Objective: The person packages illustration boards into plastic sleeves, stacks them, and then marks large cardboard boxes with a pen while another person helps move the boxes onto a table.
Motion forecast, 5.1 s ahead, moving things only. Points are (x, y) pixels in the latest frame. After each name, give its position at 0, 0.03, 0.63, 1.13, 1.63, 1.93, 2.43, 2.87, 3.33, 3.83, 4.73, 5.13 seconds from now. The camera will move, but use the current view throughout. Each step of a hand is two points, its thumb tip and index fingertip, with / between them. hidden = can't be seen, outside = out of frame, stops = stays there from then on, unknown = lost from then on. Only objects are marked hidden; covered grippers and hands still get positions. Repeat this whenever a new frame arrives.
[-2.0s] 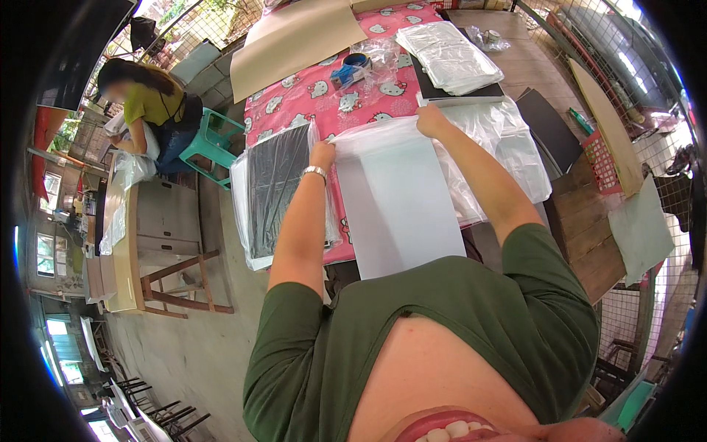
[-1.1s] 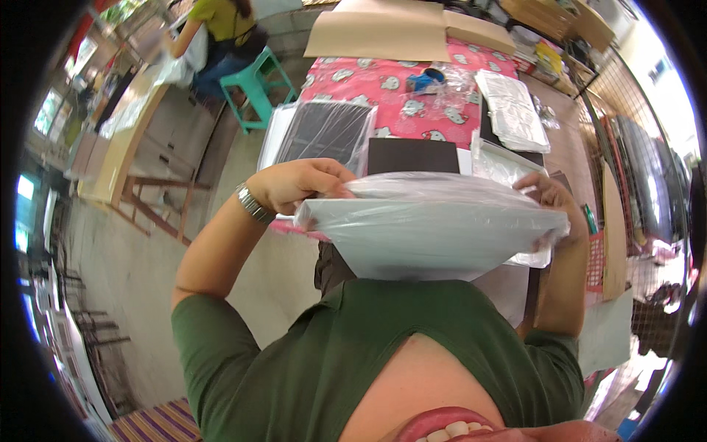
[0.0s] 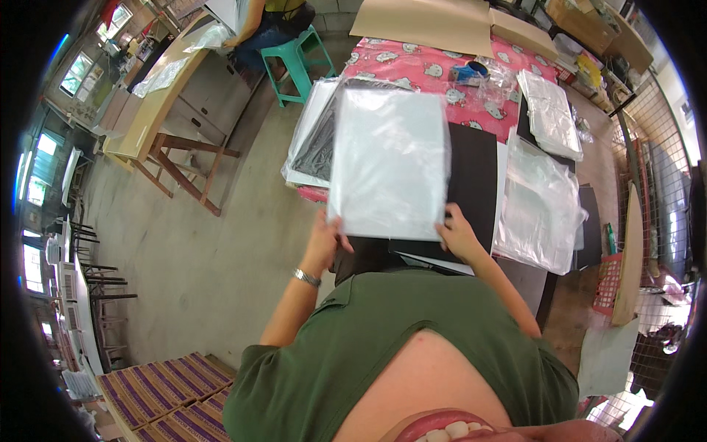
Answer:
white illustration board: (390, 164) (382, 158) (357, 138) (357, 138) (357, 138) (357, 138) (357, 138) (357, 138) (357, 138) (357, 138) (357, 138) (360, 129)
clear plastic sleeve: (390, 161) (382, 156) (357, 138) (357, 138) (357, 138) (357, 138) (357, 138) (357, 138) (357, 138) (357, 138) (357, 138) (360, 129)
stack of sleeved boards: (318, 135) (318, 135) (318, 135) (318, 135) (318, 135) (318, 135) (318, 135) (318, 135) (318, 135) (318, 135) (318, 135) (356, 108)
teal plastic stool: hidden hidden (388, 263) (388, 263) (388, 263) (388, 263) (295, 320) (276, 260) (259, 218) (241, 196) (271, 136) (271, 136)
left hand: (337, 216)/(337, 212) (328, 210)/(328, 205) (284, 182)/(278, 174) (300, 273)/(305, 275) (318, 316)/(321, 321) (316, 311)/(319, 317) (309, 316)/(311, 321) (270, 288)/(269, 294) (254, 214)/(251, 219) (272, 236)/(270, 232) (307, 158)/(308, 156) (325, 113)/(327, 118)
right hand: (437, 228)/(441, 211) (429, 222)/(433, 203) (401, 195)/(411, 170) (421, 206)/(426, 173) (425, 210)/(429, 176) (426, 210)/(428, 174) (413, 211)/(420, 179) (410, 212)/(417, 181) (410, 218)/(417, 185) (405, 207)/(413, 179) (406, 213)/(412, 184) (468, 97)/(470, 75)

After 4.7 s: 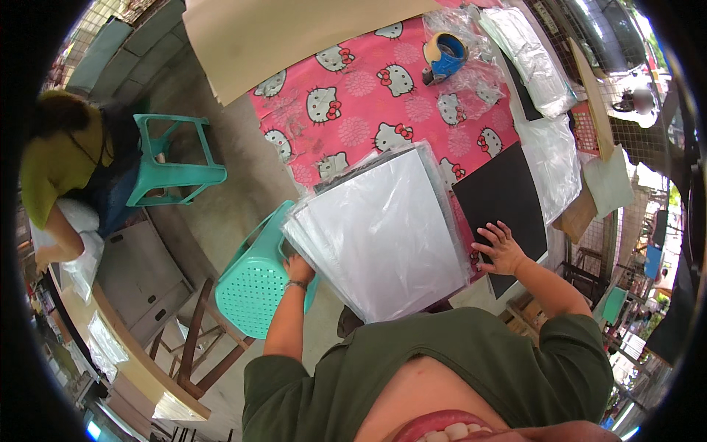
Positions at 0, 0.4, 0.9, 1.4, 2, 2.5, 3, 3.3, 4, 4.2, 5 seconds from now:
white illustration board: (381, 234) (384, 232) (387, 232) (375, 225) (302, 67) (316, 52) (304, 52) stops
clear plastic sleeve: (381, 234) (384, 232) (387, 232) (375, 225) (302, 67) (316, 52) (304, 52) stops
stack of sleeved boards: (376, 232) (376, 232) (379, 231) (370, 226) (290, 73) (311, 57) (299, 57) stops
thin stack of black and white boards: (503, 212) (503, 212) (503, 212) (503, 212) (503, 212) (503, 212) (485, 221) (463, 220) (365, 176) (371, 177) (372, 168)
crumpled clear plastic wrap: (470, 77) (471, 74) (484, 85) (476, 78) stops
blue tape dispenser: (444, 56) (444, 56) (466, 54) (459, 54) stops
board stack topped with folded plastic sleeves: (528, 61) (528, 61) (528, 61) (528, 61) (528, 61) (528, 61) (528, 61) (528, 61) (528, 61) (528, 61) (537, 80)
left hand: (315, 262)/(306, 255) (326, 246)/(316, 235) (346, 254)/(322, 243) (342, 251)/(320, 241) (285, 13)/outside (298, 69)/(280, 47) (457, 251)/(447, 247) (446, 215)/(419, 193) (345, 144)/(322, 125) (343, 138)/(329, 102) (516, 88)/(500, 96)
right hand: (482, 265)/(474, 245) (462, 102)/(457, 76) (476, 82)/(486, 60) (401, 183)/(405, 172) (364, 62)/(366, 59) (543, 178)/(546, 172) (533, 221)/(522, 229) (489, 266)/(475, 265) (341, 278)/(338, 274) (408, 260)/(391, 248) (554, 133)/(555, 134)

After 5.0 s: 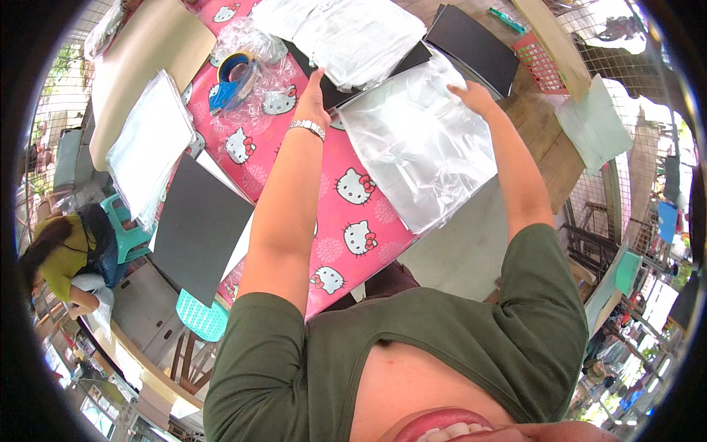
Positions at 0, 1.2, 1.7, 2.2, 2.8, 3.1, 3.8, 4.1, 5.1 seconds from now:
pile of loose clear sleeves: (420, 144) (409, 155) (364, 225) (300, 287) (292, 274) (292, 286) (290, 293) (284, 276) (274, 280)
board stack topped with folded plastic sleeves: (348, 39) (357, 49) (364, 116) (345, 204) (346, 202) (349, 197) (352, 193) (352, 190) (358, 178)
left hand: (325, 66)/(330, 80) (330, 71)/(324, 93) (326, 140)/(316, 145) (305, 190)/(293, 182) (304, 174)/(290, 165) (305, 170)/(290, 164) (333, 238)/(321, 222) (369, 286)/(365, 258) (339, 272)/(328, 252)
right hand: (448, 86)/(464, 83) (416, 51)/(420, 55) (420, 148)/(417, 153) (371, 246)/(383, 230) (316, 291)/(326, 275) (362, 258)/(352, 245) (385, 237)/(380, 227) (375, 229)/(375, 220) (387, 238)/(388, 230)

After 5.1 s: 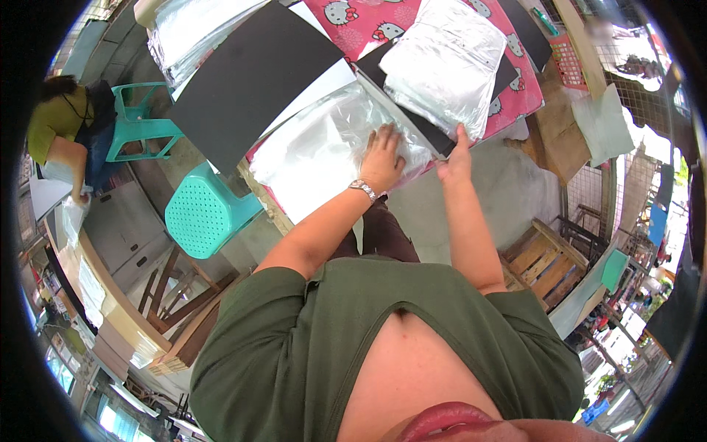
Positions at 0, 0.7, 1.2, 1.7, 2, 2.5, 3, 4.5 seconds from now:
board stack topped with folded plastic sleeves: (444, 69) (441, 73) (429, 73) stops
thick stack of black boards: (528, 33) (528, 33) (528, 33) (528, 33) (528, 33) (518, 37) (520, 37) outside
left hand: (400, 156)/(397, 131) (436, 89)/(405, 52) (462, 26)/(445, 13) outside outside (484, 19)/(487, 30) (489, 47)/(492, 51) (532, 139)/(525, 138)
right hand: (458, 127)/(452, 128) (525, 153)/(523, 150) (576, 94)/(569, 94) (552, 73)/(543, 85) (546, 65)/(531, 70) (542, 54)/(532, 54) (536, 26)/(527, 29) outside

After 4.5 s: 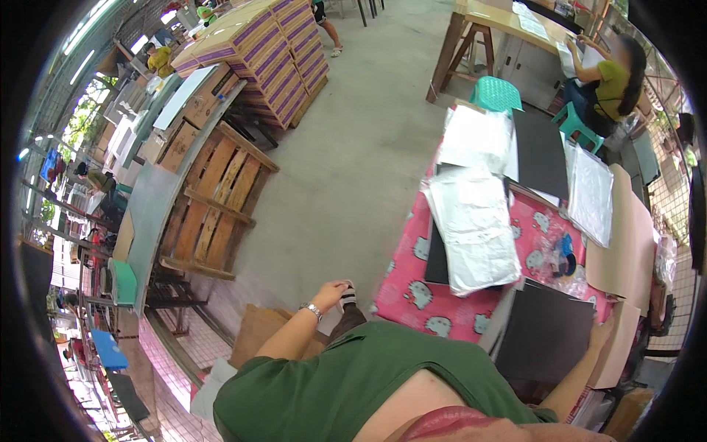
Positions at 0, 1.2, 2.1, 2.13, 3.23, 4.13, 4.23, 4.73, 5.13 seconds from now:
thick stack of black boards: (544, 337) (440, 104) hidden hidden hidden hidden hidden hidden hidden
red and black pen: hidden hidden (229, 97) (229, 97) hidden (314, 21) (321, 8) outside outside
blue-capped marker: hidden hidden (222, 100) (222, 100) hidden (311, 30) (318, 15) outside outside
left hand: (348, 285)/(348, 286) (279, 163)/(279, 168) (241, 108)/(234, 115) (235, 110)/(228, 116) (228, 117)/(225, 118) (316, 33)/(315, 36) (323, 19)/(322, 21) outside/(328, 0) outside
right hand: (596, 315)/(613, 308) (366, 49)/(373, 42) (411, 88)/(416, 93) (410, 84)/(415, 89) (391, 102)/(399, 107) outside (348, 1)/(350, 3) outside/(353, 1) outside

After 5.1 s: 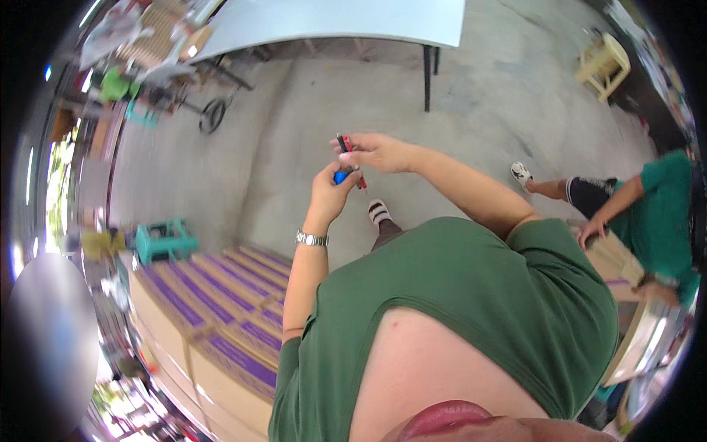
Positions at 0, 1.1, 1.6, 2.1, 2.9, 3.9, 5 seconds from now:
red and black pen: (350, 158) (394, 33) (383, 51) (478, 30) (484, 36) (470, 40) (494, 1)
blue-capped marker: (342, 176) (301, 17) outside outside outside outside hidden
flattened cardboard boxes: (613, 265) (613, 265) (613, 265) (488, 76) (481, 79) (490, 74) (533, 51)
left hand: (355, 175)/(350, 176) (308, 11)/(312, 11) outside outside outside outside outside
right hand: (343, 159)/(334, 147) (395, 42)/(395, 49) (392, 61)/(396, 68) (475, 33)/(487, 29) (487, 47)/(496, 45) (468, 49)/(484, 58) (489, 3)/(499, 6)

